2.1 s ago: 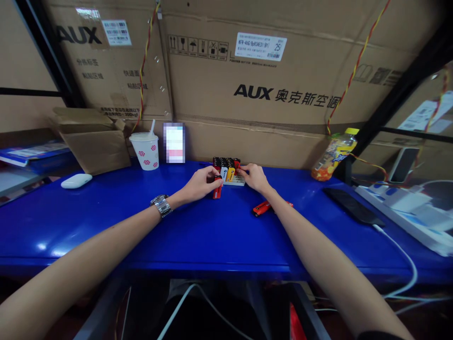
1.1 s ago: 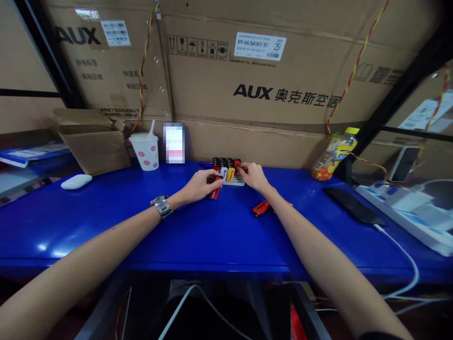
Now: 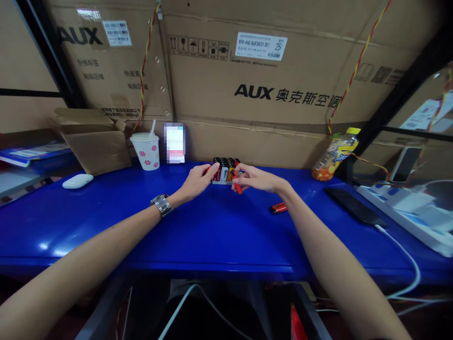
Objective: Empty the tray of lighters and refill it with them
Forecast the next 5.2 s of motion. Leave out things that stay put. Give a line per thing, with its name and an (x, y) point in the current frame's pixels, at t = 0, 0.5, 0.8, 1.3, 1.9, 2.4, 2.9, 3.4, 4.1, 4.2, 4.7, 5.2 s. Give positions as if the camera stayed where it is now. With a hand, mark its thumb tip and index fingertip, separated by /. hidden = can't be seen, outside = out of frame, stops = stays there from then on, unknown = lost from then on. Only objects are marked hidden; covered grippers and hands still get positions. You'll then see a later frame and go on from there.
red lighter: (210, 171) (208, 172) (209, 172) (209, 172) (210, 174) (210, 175) (211, 175) (214, 176) (242, 169) (241, 170) stops
red lighter: (238, 184) (239, 169) (245, 170) (247, 168) (245, 167) (240, 170) (238, 169) (237, 169) hidden hidden hidden hidden
red lighter: (279, 208) (279, 208) (279, 208) (279, 208) (279, 208) (279, 208) (279, 208) (279, 208) (279, 208) (279, 208) (279, 208) (263, 196)
left hand: (219, 165)/(211, 178) (218, 173)/(208, 181) (216, 175)/(207, 179) (216, 175)/(206, 179) (216, 177)/(206, 180) (214, 178)/(208, 180) (214, 179)/(208, 181) (216, 180)/(212, 181) (219, 183)/(219, 179) (219, 183)/(219, 179) (217, 182)/(218, 180) (215, 182)/(216, 181)
right hand: (233, 183)/(233, 179) (233, 161)/(238, 165) (244, 152)/(243, 170) (250, 156)/(244, 169) (247, 151)/(242, 172) (239, 156)/(240, 164) (239, 167)/(237, 164) (238, 165)/(239, 163) (246, 165)/(251, 165) (243, 167)/(248, 166) (264, 189)/(259, 183) (272, 204)/(266, 199)

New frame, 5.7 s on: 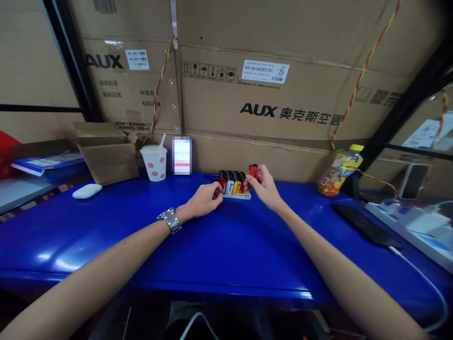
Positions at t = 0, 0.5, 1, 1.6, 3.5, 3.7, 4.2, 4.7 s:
white slotted lighter tray: (237, 195) (237, 195) (237, 195) (237, 195) (237, 195) (237, 195) (233, 196) (234, 186)
red lighter: (253, 174) (266, 183) (262, 185) (246, 187) (244, 202) (244, 202) (240, 188) (239, 180)
left hand: (221, 195)/(222, 195) (222, 196)/(223, 196) (222, 196)/(223, 196) (222, 196)/(223, 197) (212, 185)/(216, 183) (197, 203)/(204, 197) (231, 211)/(236, 209) (227, 202)/(228, 200)
right hand: (246, 175)/(251, 174) (265, 169)/(263, 186) (260, 171)/(256, 184) (247, 185)/(245, 182) (257, 191)/(240, 182) (288, 209)/(262, 197) (261, 218)/(237, 203) (247, 203)/(237, 198)

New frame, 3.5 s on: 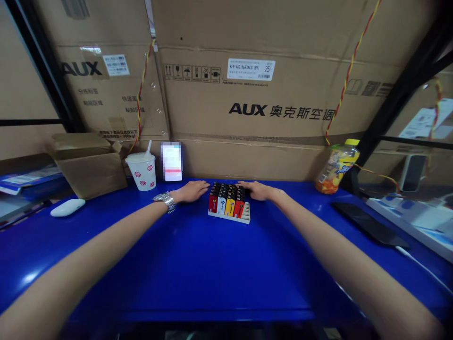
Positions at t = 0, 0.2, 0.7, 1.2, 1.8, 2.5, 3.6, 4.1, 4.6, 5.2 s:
white slotted lighter tray: (229, 214) (229, 214) (222, 205) (223, 193) (217, 197) stops
red lighter: (239, 207) (239, 207) (233, 193) (232, 185) stops
blue lighter: hidden hidden hidden hidden (230, 187) (243, 191) (242, 193) (245, 182) (238, 179) (234, 185)
left hand: (203, 192)/(208, 189) (185, 213)/(194, 205) (222, 221)/(228, 218) (218, 210)/(220, 207) (211, 194)/(211, 198) (213, 207)/(214, 196) (211, 203)/(203, 208) (209, 205)/(204, 206) (210, 206)/(204, 207) (212, 206)/(209, 203)
right hand: (251, 194)/(234, 186) (284, 212)/(257, 201) (256, 225)/(229, 209) (241, 209)/(230, 204) (228, 192)/(225, 192) (234, 192)/(244, 201) (230, 193)/(243, 202) (240, 173)/(245, 175) (236, 174)/(236, 172) (234, 179)/(235, 179)

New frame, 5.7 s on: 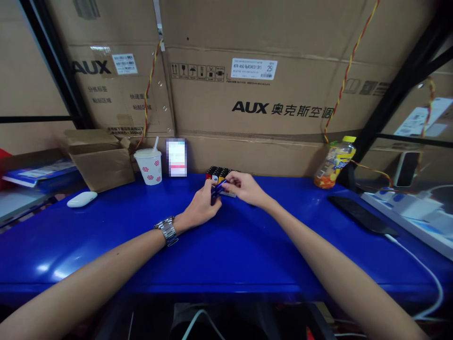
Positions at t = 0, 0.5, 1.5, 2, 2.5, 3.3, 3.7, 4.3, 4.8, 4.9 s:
blue lighter: (217, 191) (240, 177) hidden hidden hidden hidden hidden hidden hidden hidden
blue lighter: hidden hidden (253, 194) (254, 189) (254, 178) (254, 178) (251, 178) (244, 182) hidden hidden
left hand: (218, 198)/(219, 187) (207, 197)/(211, 189) (216, 203)/(211, 201) (216, 194)/(217, 187) (217, 188)/(215, 194) (218, 195)/(211, 200) (215, 197)/(208, 199) (217, 198)/(210, 202) (219, 202)/(217, 200) (221, 202)/(220, 196)
right hand: (224, 185)/(228, 185) (242, 175)/(248, 177) (256, 198)/(249, 194) (251, 195)/(249, 192) (248, 167)/(251, 178) (253, 167)/(250, 174) (249, 165)/(248, 172) (242, 179)/(244, 177) (218, 192)/(222, 193) (222, 189)/(226, 189)

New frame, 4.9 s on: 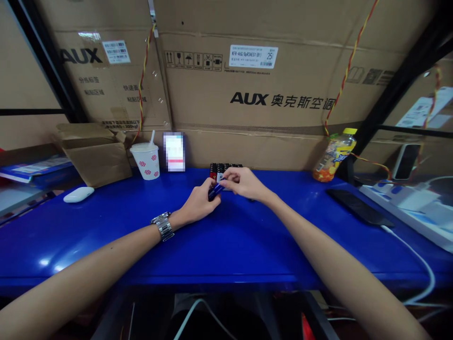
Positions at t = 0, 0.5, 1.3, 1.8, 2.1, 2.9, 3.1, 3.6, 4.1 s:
blue lighter: (216, 190) (244, 177) hidden hidden hidden hidden hidden hidden hidden
blue lighter: (257, 196) (257, 196) (245, 190) (255, 165) (258, 164) (241, 177) (240, 179) (242, 180) hidden
left hand: (219, 196)/(218, 189) (221, 196)/(220, 188) (220, 198)/(221, 196) (221, 197)/(221, 200) (222, 197)/(222, 199) (222, 198)/(222, 199) (221, 192)/(222, 192) (225, 167)/(224, 163) (252, 175)/(243, 166)
right hand: (220, 182)/(224, 183) (246, 172)/(250, 172) (243, 191)/(241, 188) (248, 155)/(251, 163) (265, 150)/(256, 165) (239, 173)/(240, 171) (243, 169)/(243, 167) (247, 168)/(251, 164) (256, 163)/(257, 163)

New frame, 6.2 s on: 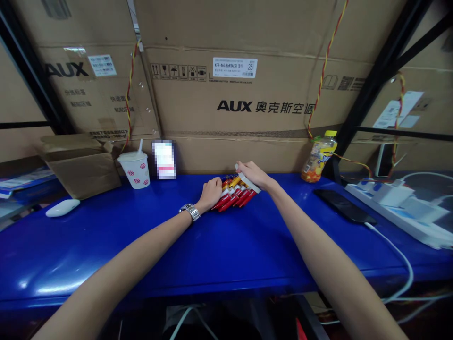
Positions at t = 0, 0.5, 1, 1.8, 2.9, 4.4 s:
white slotted lighter tray: (248, 182) (263, 177) (261, 174) (232, 178) (218, 193) (225, 193)
left hand: (219, 179)/(224, 188) (221, 181)/(225, 185) (224, 183)/(226, 188) (215, 208)/(221, 202) (209, 202)/(201, 199) (197, 192)/(193, 194)
right hand: (237, 166)/(237, 175) (254, 165)/(251, 170) (252, 165)/(247, 163) (231, 175)/(240, 167) (241, 190)/(234, 184) (236, 176)/(236, 176)

